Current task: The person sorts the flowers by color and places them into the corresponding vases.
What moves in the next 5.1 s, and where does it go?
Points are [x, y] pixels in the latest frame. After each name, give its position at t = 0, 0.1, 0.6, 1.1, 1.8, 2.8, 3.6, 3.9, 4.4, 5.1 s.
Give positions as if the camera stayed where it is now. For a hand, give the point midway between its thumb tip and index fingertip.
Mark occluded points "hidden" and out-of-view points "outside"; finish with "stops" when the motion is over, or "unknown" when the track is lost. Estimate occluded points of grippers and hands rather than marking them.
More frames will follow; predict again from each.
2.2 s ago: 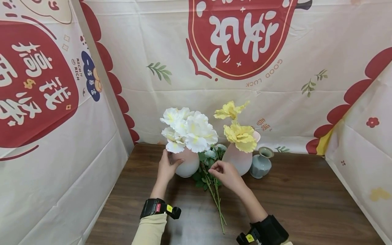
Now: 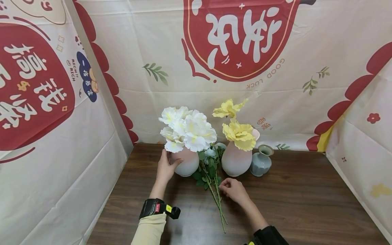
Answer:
light blue flower stem: [216, 171] [216, 171] [216, 172] [215, 171] [218, 169] [219, 167] [223, 159] [230, 151] [243, 144] [262, 130]
right hand: [227, 187] [227, 188] [223, 191] [223, 192] [226, 194] [229, 195] [232, 191] [236, 186] [245, 178] [259, 168]

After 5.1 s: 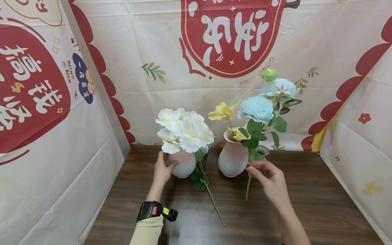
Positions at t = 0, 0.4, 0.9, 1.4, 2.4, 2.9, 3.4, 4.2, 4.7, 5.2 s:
light blue flower stem: [258, 125] [276, 122] [297, 119] [323, 117] [316, 105] [299, 106] [290, 120] [278, 139] stops
right hand: [256, 167] [266, 163] [280, 159] [289, 150] [286, 133] [281, 133] unknown

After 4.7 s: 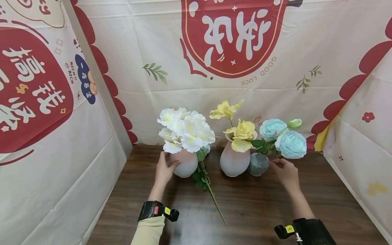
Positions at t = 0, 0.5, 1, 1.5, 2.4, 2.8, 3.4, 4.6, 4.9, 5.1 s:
light blue flower stem: [203, 174] [203, 174] [203, 174] [203, 174] [203, 174] [203, 174] [203, 174] [214, 165] [215, 159] [217, 153]
right hand: [277, 162] [268, 166] [255, 171] [247, 174] [237, 178] [230, 182] [220, 188] [226, 188] [228, 185] [229, 180]

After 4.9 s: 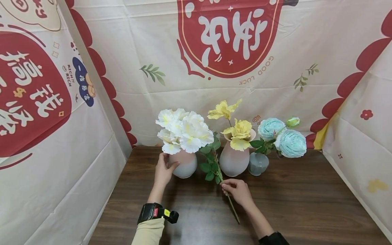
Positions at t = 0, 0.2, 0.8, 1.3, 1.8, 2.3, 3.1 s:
light blue flower stem: [214, 159] [216, 153] [221, 133] [228, 120] [246, 105] [268, 98] [289, 97]
right hand: [228, 185] [229, 180] [233, 163] [239, 153] [253, 143] [269, 138] [282, 133]

